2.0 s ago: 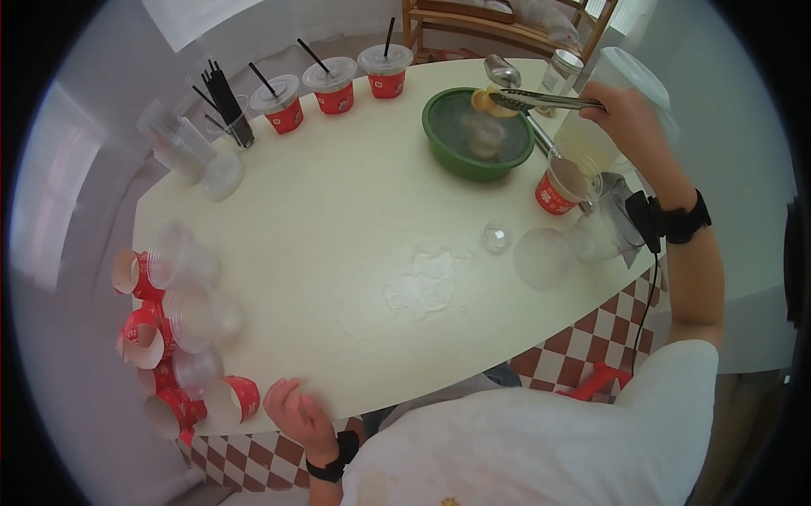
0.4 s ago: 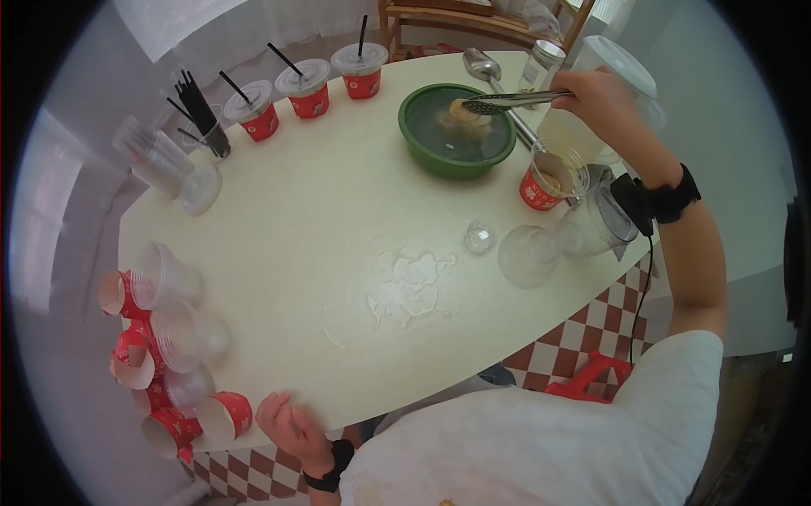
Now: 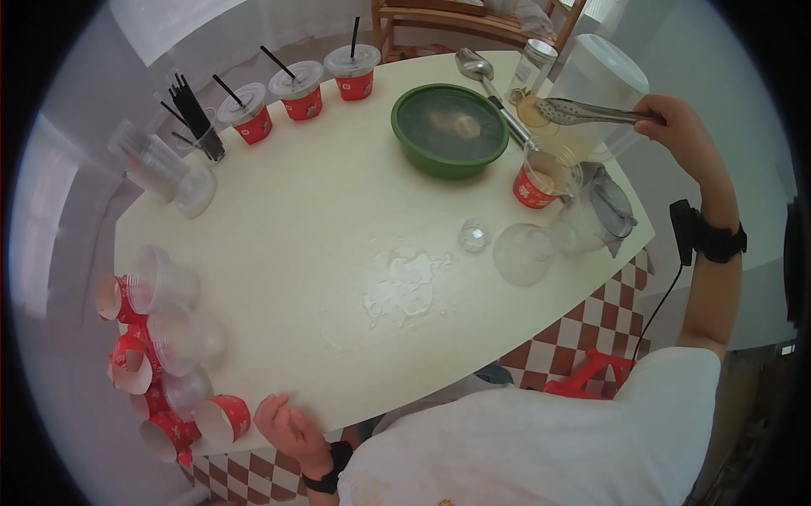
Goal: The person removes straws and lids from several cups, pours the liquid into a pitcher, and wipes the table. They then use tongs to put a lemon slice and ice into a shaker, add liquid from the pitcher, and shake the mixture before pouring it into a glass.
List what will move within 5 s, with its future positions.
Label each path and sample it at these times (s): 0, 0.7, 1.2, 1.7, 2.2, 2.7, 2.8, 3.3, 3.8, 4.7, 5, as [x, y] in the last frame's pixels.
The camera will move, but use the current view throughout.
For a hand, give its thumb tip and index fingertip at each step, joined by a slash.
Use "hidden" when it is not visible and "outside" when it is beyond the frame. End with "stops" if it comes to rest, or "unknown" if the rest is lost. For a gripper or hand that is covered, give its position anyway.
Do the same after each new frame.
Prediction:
metal tongs: [593, 114] [497, 101] [511, 85] [596, 141] [481, 95] [470, 96] [473, 93] [471, 98] [489, 85] [606, 138] [607, 129]
lemon slice: [465, 126] [465, 126] [474, 102] [551, 158] hidden hidden hidden hidden hidden hidden hidden
lemon slice: [440, 121] [440, 121] [440, 121] [440, 121] [440, 121] [440, 121] [440, 121] [440, 121] [447, 105] [541, 180] hidden
right hand: [636, 127]/[638, 119] [533, 102]/[527, 83] [547, 91]/[548, 79] [639, 146]/[639, 136] [516, 89]/[510, 70] [500, 89]/[498, 77] [506, 84]/[506, 74] [501, 95]/[496, 82] [528, 84]/[529, 73] [645, 152]/[645, 141] [646, 147]/[651, 132]

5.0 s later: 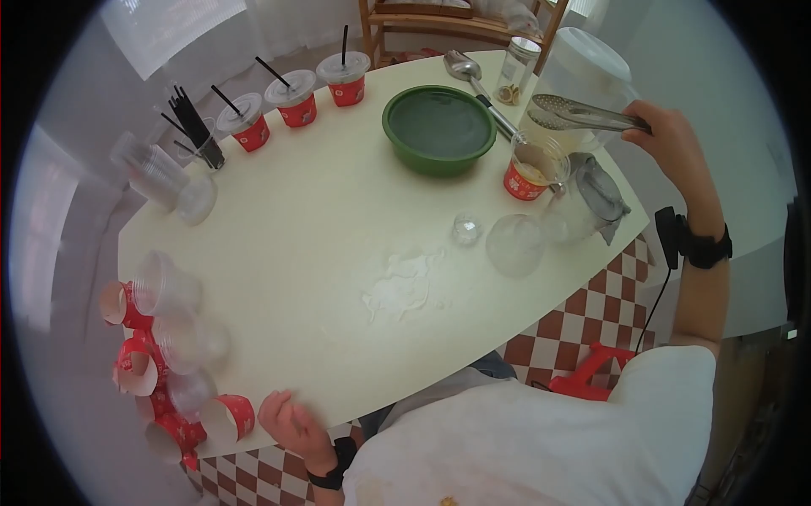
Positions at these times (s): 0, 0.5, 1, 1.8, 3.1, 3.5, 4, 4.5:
metal tongs: [588, 116] [389, 222] [386, 235] [394, 240] stops
white pitcher lid: [593, 54] [593, 54] [593, 54] [591, 51] [585, 1] outside [283, 179] [276, 197]
left hand: [295, 406]/[292, 400] [296, 412]/[294, 408] [301, 414]/[296, 410] [568, 32]/[553, 29] outside outside [245, 176]/[243, 169] [243, 196]/[238, 182]
right hand: [628, 130]/[632, 115] [423, 255]/[436, 237] [413, 279]/[426, 260] [623, 50]/[629, 55] outside [560, 67]/[532, 81] [472, 133]/[467, 145] [472, 144]/[469, 144]

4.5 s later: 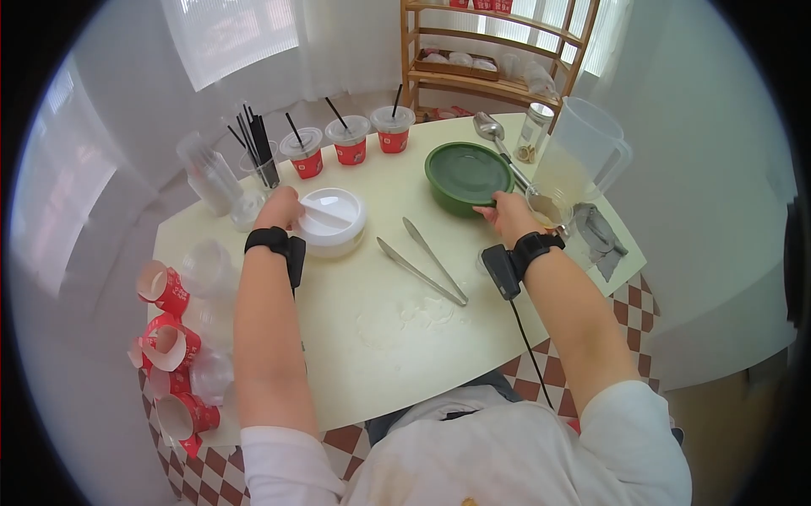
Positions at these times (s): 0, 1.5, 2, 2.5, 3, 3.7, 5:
green plastic bowl: [469, 178] [574, 83] [640, 104] [641, 111] [643, 110] stops
left hand: [301, 213]/[296, 201] [430, 354]/[428, 350] [418, 375]/[419, 368] [402, 384]/[395, 381] [364, 373]/[359, 382] stops
right hand: [494, 194]/[491, 194] [617, 80]/[608, 90] [677, 111]/[671, 114] [678, 117]/[671, 120] [678, 109]/[674, 113] stops

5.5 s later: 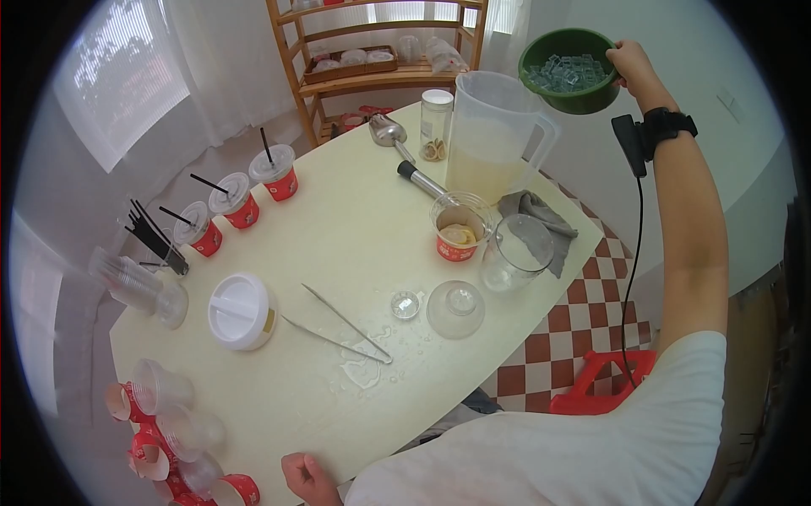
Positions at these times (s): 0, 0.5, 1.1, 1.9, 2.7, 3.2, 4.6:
green plastic bowl: [570, 71] [571, 71] [569, 68] [568, 66] [571, 68] [452, 39] [339, 207]
right hand: [607, 52]/[605, 50] [603, 49]/[606, 54] [602, 47]/[604, 49] [600, 42]/[602, 42] [609, 51]/[610, 55] [513, 34]/[515, 42] [369, 212]/[396, 209]

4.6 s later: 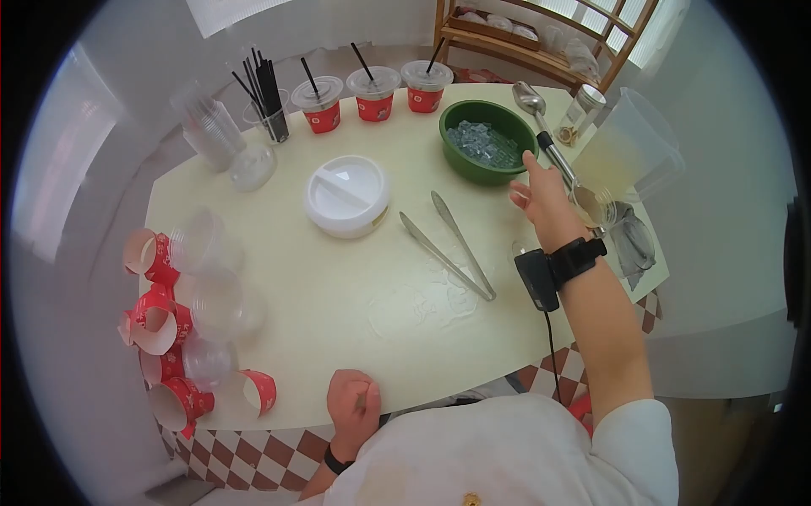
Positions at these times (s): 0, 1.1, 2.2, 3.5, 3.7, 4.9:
white pitcher lid: [347, 195] [642, 58] [649, 117] stops
clear measuring shaker cup: [615, 252] [615, 252] [615, 252] [615, 246] [618, 248] [315, 357]
left hand: [374, 383]/[367, 391] [378, 385]/[370, 391] [375, 382]/[365, 383] outside/[631, 501] [491, 471]/[522, 424] [359, 386]/[269, 350]
right hand: [526, 157]/[541, 167] [654, 58]/[657, 55] [665, 105]/[668, 96] [614, 256]/[661, 246] [621, 255]/[667, 247] [638, 228]/[643, 211]

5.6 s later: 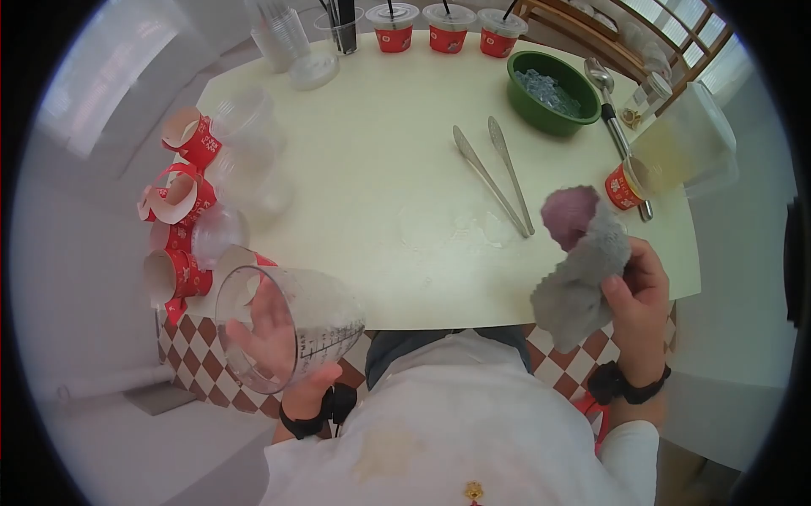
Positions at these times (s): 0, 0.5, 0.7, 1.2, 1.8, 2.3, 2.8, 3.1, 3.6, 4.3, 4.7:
metal tongs: [501, 178] [501, 178] [501, 178] [501, 178] [501, 178] [504, 161] [477, 128] [364, 166] [369, 174] stops
clear measuring shaker cup: [286, 328] [290, 329] [307, 315] [317, 300] [309, 269] [316, 243] [316, 249] [317, 250] [320, 253] [319, 251] [313, 252]
gray cloth: [579, 268] [330, 227] [347, 159] [406, 94] [453, 238] [479, 239] [479, 239] [479, 239] [475, 238] [471, 124] [508, 236]
left hand: [338, 378]/[228, 314] [340, 369]/[237, 319] [349, 352]/[276, 288] [365, 336]/[289, 263] [352, 304]/[267, 253] [364, 281]/[269, 238] [360, 286]/[270, 241] [352, 291]/[265, 250] [348, 291]/[268, 252] [348, 290]/[271, 247] [349, 289]/[263, 246]
right hand: [602, 278]/[603, 241] [329, 257]/[318, 210] [337, 169]/[346, 126] [381, 107]/[403, 75] [446, 267]/[448, 215] [514, 188]/[517, 154] [492, 146]/[492, 103] [377, 179]/[372, 136] [455, 254]/[456, 191] [457, 125]/[470, 99] [520, 265]/[499, 231]

